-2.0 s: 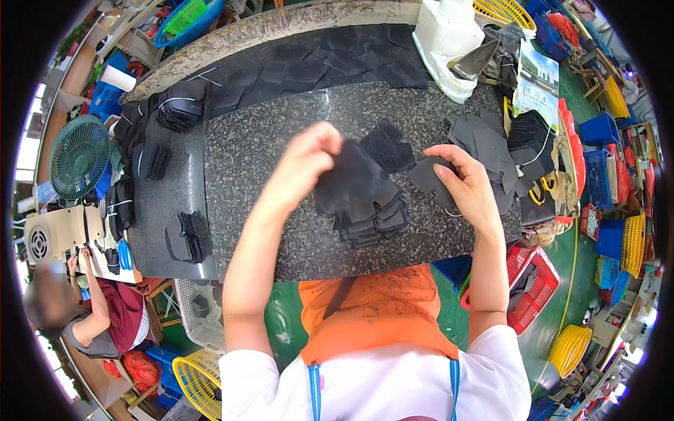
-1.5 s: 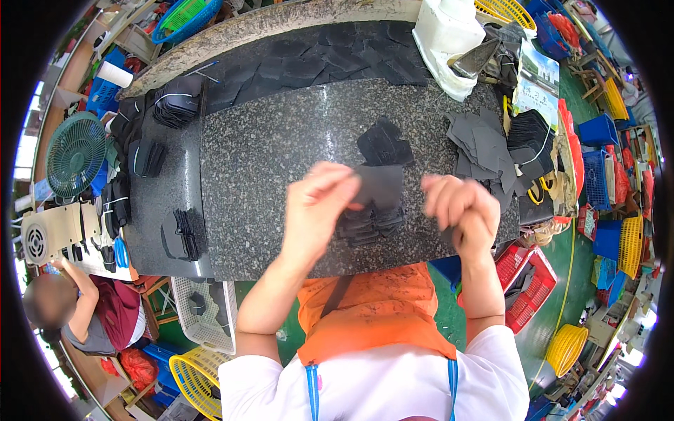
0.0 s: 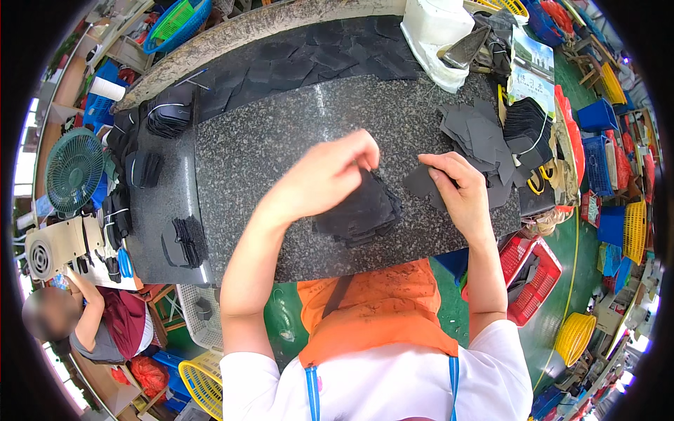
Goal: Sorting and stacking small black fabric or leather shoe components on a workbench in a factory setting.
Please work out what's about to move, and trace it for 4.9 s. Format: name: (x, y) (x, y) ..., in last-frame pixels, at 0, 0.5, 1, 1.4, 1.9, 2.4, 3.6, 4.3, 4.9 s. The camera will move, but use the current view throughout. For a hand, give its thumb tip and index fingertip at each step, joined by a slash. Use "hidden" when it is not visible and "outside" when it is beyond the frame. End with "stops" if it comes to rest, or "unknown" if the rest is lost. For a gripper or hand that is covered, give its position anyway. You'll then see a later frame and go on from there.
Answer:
grey notched shoe piece: (423, 182) (390, 218) (358, 205) (351, 202) (355, 199) (355, 199) hidden hidden hidden
black shoe piece: (356, 205) (346, 175) (346, 175) (346, 175) hidden hidden hidden hidden hidden
black shoe piece: hidden hidden hidden hidden hidden (255, 128) (348, 175) hidden hidden
grey notched shoe piece: hidden hidden hidden hidden hidden (422, 183) (361, 201) (363, 211) hidden
black shoe piece: hidden hidden hidden hidden hidden hidden (254, 119) (289, 141) (355, 189)
left hand: (346, 170)/(363, 161) (375, 196)/(386, 196) (324, 199)/(309, 185) (329, 198)/(323, 194) (220, 104)/(219, 102) (240, 154)/(237, 135) (311, 164)/(296, 144) (254, 137)/(257, 126) (378, 230)/(383, 213)
right hand: (432, 174)/(422, 159) (406, 202)/(400, 199) (386, 201)/(395, 206) (371, 204)/(388, 208) (414, 167)/(424, 169) (433, 176)/(422, 166) (380, 194)/(375, 181) (482, 141)/(478, 121) (481, 143)/(477, 125)

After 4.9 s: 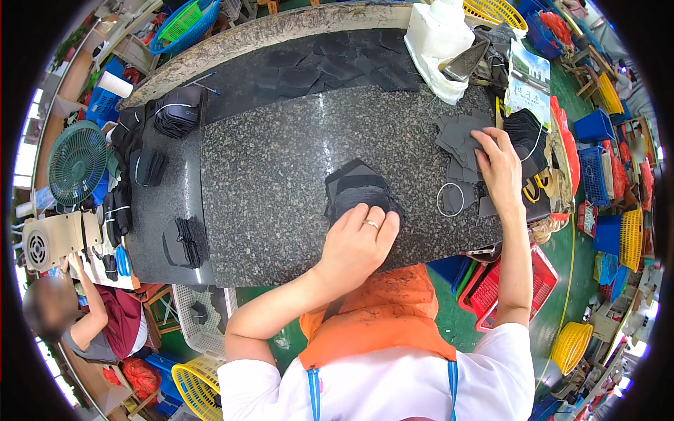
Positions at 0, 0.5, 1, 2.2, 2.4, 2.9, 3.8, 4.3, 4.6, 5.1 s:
stack of black and grey shoe pieces: (360, 197) (360, 197) (360, 197) (359, 219) (352, 213) (359, 205) (362, 217) (366, 212) (364, 215) (342, 210)
grey notched shoe piece: (474, 145) (400, 212) (363, 201) hidden hidden hidden hidden hidden hidden hidden
left hand: (381, 234)/(387, 217) (375, 240)/(365, 195) (348, 208)/(341, 187) (346, 225)/(305, 164) (344, 226)/(303, 166) (363, 229)/(320, 164) (348, 234)/(348, 188) (353, 226)/(353, 184) (356, 225)/(356, 189) (339, 224)/(327, 186)
right hand: (481, 153)/(477, 135) (424, 200)/(420, 187) (380, 205)/(378, 180) (355, 236)/(344, 192) (341, 236)/(349, 171) (374, 187)/(372, 160) (357, 211)/(365, 168) (349, 227)/(364, 170) (362, 226)/(362, 175) (353, 224)/(355, 175)

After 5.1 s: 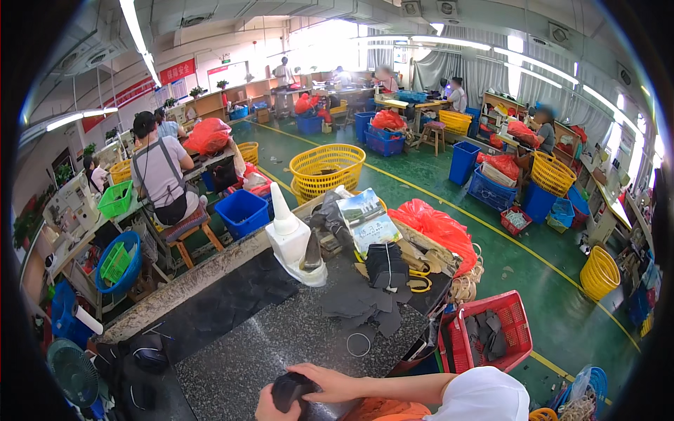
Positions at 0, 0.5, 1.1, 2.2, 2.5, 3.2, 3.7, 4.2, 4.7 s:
stack of black and grey shoe pieces: (291, 390) outside outside outside outside outside stops
left hand: (297, 400)/(275, 381) outside outside outside outside (248, 320)/(235, 315) (221, 327)/(220, 321) (219, 326)/(217, 317) (232, 376)/(230, 369)
right hand: (306, 396)/(288, 367) (312, 397)/(301, 389) (370, 350)/(364, 335) (380, 346)/(381, 344) (379, 354)/(380, 351) (293, 305)/(294, 302) (277, 327)/(277, 315) (262, 279)/(262, 276) (274, 282)/(270, 279)

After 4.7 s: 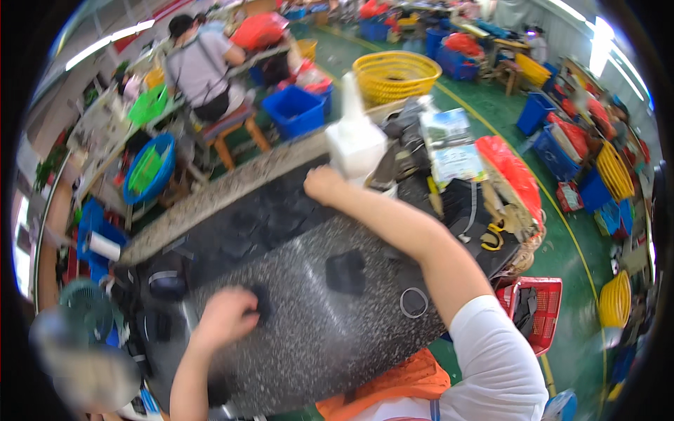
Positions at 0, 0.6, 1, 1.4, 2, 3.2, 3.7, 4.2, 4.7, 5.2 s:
white rubber band: (413, 303) (413, 303) (413, 303) (413, 303) (413, 303) (411, 300) (435, 292) (424, 296) stops
black shoe piece: hidden hidden (299, 217) (318, 276) stops
black shoe piece: hidden hidden hidden hidden (303, 234) (285, 246) stops
dark shoe piece: hidden hidden hidden hidden hidden hidden hidden (385, 283) (363, 344) (363, 344)
grey notched shoe piece: hidden hidden hidden hidden hidden hidden hidden (432, 293) (377, 318) (365, 341)
left hand: (257, 308)/(256, 299) (294, 219)/(295, 218) (264, 282)/(269, 275) (310, 232)/(297, 223) (279, 214)/(282, 205) (385, 331)/(380, 316) (394, 286)/(384, 277) (369, 288)/(363, 288) (363, 316)/(368, 305) (344, 345)/(343, 343)
right hand: (325, 190)/(322, 185) (325, 175)/(321, 173) (315, 238)/(310, 233) (319, 178)/(314, 174) (365, 261)/(354, 250) (423, 304)/(430, 301) (455, 286)/(457, 283) (429, 298)/(431, 284) (386, 308)/(372, 301) (377, 338)/(380, 336)

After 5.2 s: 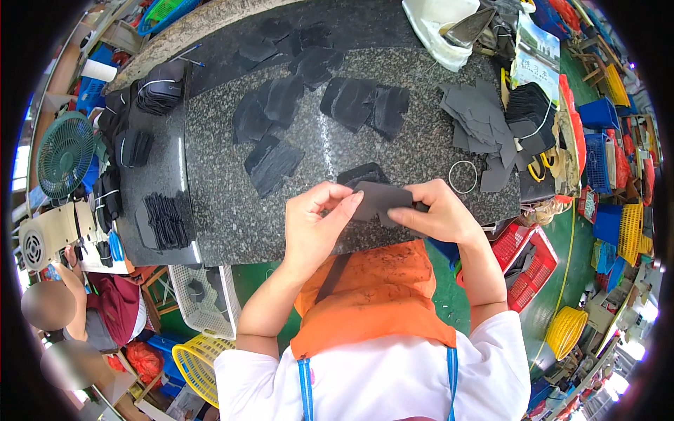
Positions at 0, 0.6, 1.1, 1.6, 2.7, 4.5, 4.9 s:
black shoe piece: (348, 102) (348, 102) (348, 102) (348, 102) (348, 102) (383, 102) (362, 179)
black shoe piece: (273, 164) (273, 164) (363, 193) (356, 183) hidden hidden hidden
grey notched shoe piece: (380, 201) (365, 196) hidden hidden hidden hidden hidden
grey notched shoe piece: hidden hidden (421, 179) (388, 213) (358, 188) hidden hidden
grey notched shoe piece: hidden hidden hidden hidden hidden (475, 108) (461, 117)
left hand: (353, 197)/(352, 195) (341, 204)/(326, 197) (346, 206)/(346, 186) (374, 212)/(390, 203) (344, 187)/(337, 172) (364, 111)/(355, 92) (345, 179)/(333, 135)
right hand: (399, 201)/(399, 202) (391, 188)/(411, 189) (432, 176)/(422, 149) (405, 205)/(383, 188) (370, 189)/(390, 196) (469, 111)/(482, 108) (463, 129)/(470, 121)

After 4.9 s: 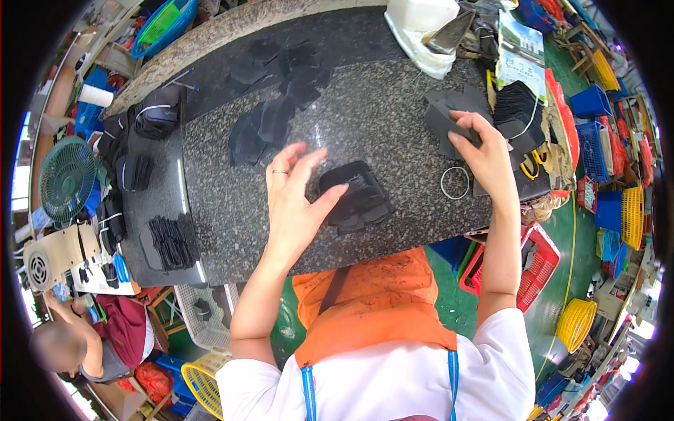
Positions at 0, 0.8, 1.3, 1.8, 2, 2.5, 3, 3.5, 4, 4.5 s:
black shoe piece: (246, 140) (246, 140) (246, 140) (246, 140) (246, 140) (246, 140) (246, 140) (246, 140) (295, 144) (295, 141)
black shoe piece: (276, 120) (301, 138) (318, 150) (358, 193) (358, 193) hidden hidden hidden hidden hidden
black shoe piece: (305, 85) (305, 85) (305, 85) (305, 85) (308, 91) (333, 126) (333, 126) (353, 190) (359, 191) (359, 191)
grey notched shoe piece: (448, 124) (351, 196) (353, 196) hidden hidden hidden hidden hidden hidden hidden
grey notched shoe piece: hidden hidden hidden hidden (468, 107) (370, 194) (349, 197) hidden hidden hidden
grey notched shoe piece: hidden hidden hidden hidden hidden hidden hidden hidden (477, 111) (457, 108)
left hand: (339, 194)/(325, 152) (303, 157)/(281, 138) (303, 176)/(298, 147) (349, 194)/(346, 152) (318, 112)/(306, 92) (341, 197)/(335, 160) (324, 200)/(323, 183) (338, 217)/(333, 200) (304, 172)/(297, 147) (345, 192)/(342, 166)
right hand: (451, 136)/(457, 127) (373, 194)/(383, 183) (493, 149)/(508, 145) (473, 112)/(485, 100) (473, 114)/(485, 106) (397, 184)/(391, 168) (360, 189)/(367, 176) (455, 113)/(475, 112) (475, 113)/(482, 102) (466, 131)/(468, 126)

